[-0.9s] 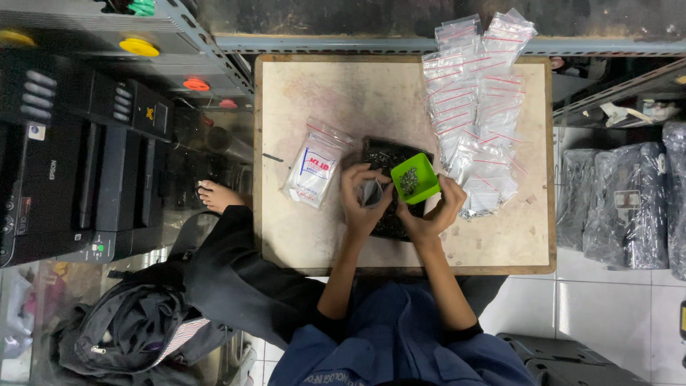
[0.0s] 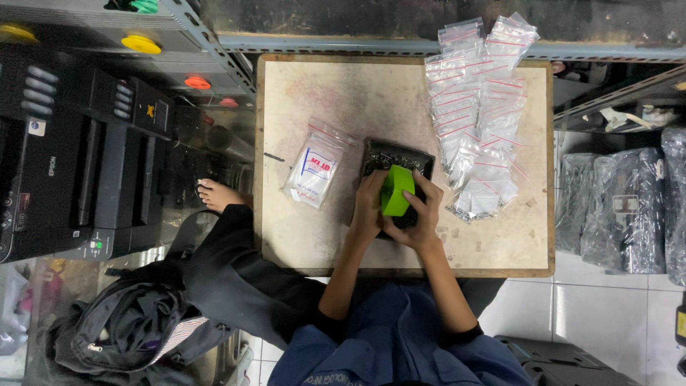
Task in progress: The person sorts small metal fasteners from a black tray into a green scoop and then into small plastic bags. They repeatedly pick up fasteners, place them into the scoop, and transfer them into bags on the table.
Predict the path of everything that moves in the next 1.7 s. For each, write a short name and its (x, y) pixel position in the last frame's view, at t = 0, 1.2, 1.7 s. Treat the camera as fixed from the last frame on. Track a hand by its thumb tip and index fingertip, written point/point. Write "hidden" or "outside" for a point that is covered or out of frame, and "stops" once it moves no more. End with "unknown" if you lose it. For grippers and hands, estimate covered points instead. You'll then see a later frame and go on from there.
green plastic scoop: (398, 191) (391, 198) (416, 167)
left hand: (386, 182)/(394, 171) (403, 190)/(396, 174) (387, 179)/(378, 162)
right hand: (384, 211)/(403, 192) (397, 208)/(409, 193) (423, 184)/(450, 170)

